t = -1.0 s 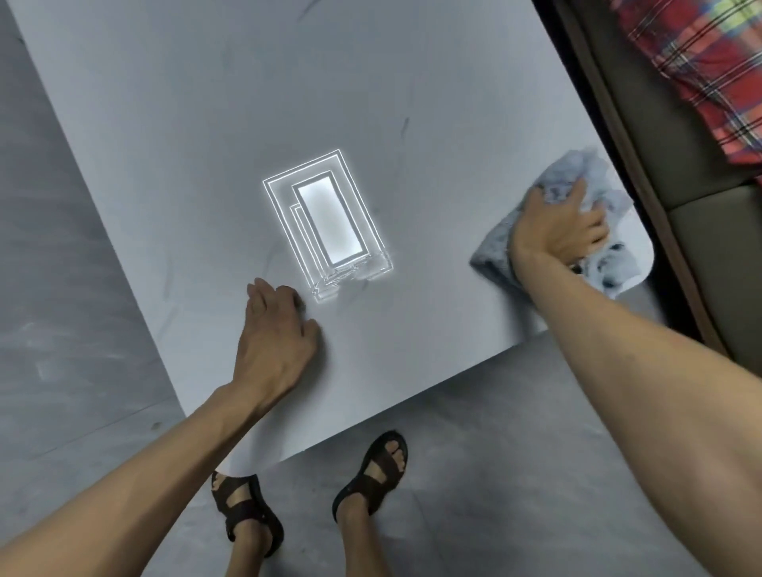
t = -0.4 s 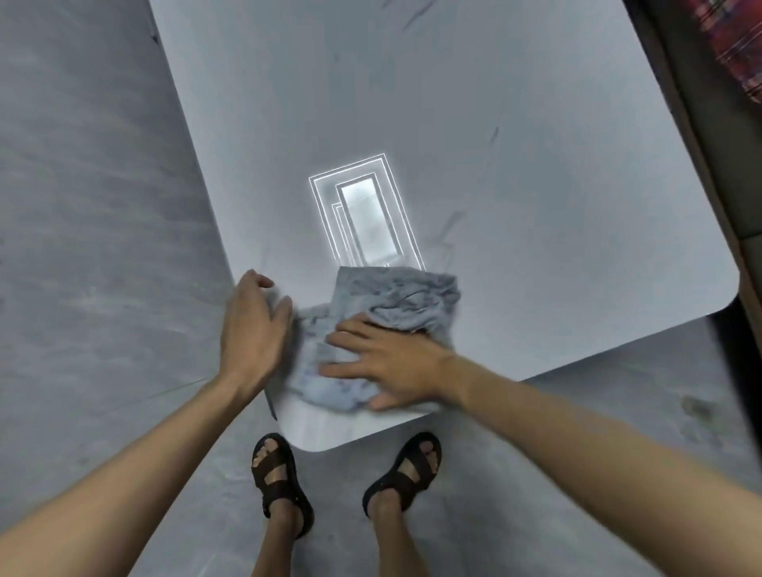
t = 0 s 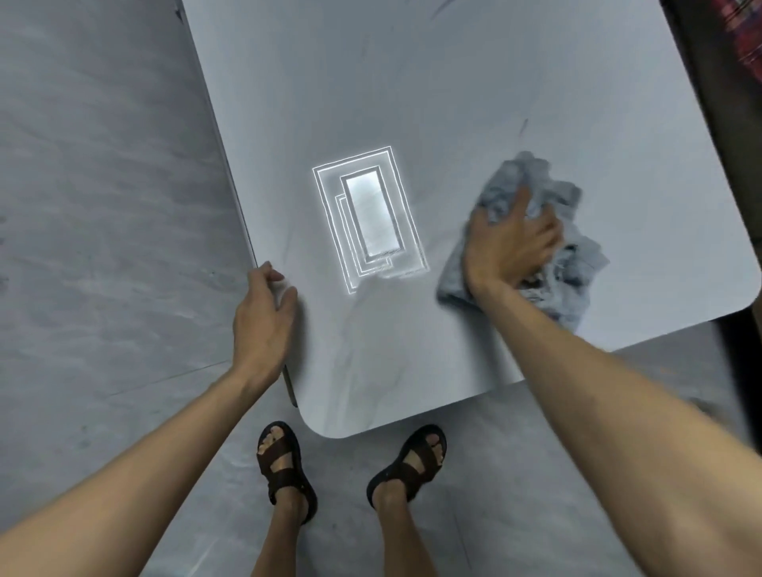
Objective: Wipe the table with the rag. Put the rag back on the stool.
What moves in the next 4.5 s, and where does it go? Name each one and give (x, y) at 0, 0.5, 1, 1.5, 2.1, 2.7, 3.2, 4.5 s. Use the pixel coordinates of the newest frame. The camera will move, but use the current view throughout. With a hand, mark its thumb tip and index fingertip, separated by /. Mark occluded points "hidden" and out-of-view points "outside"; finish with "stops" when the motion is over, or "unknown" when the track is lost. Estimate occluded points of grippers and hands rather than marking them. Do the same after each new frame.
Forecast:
light blue-gray rag: (524, 242) (498, 320) (457, 342) (697, 247) (348, 409) outside outside outside
left hand: (288, 286)/(279, 273) (331, 326)/(319, 305) (340, 325)/(331, 310) (399, 343)/(387, 321) (318, 487)/(294, 439) outside outside outside
right hand: (481, 213)/(518, 188) (473, 365)/(452, 320) (399, 353)/(409, 298) (650, 219)/(681, 205) (278, 407)/(289, 365) outside outside outside

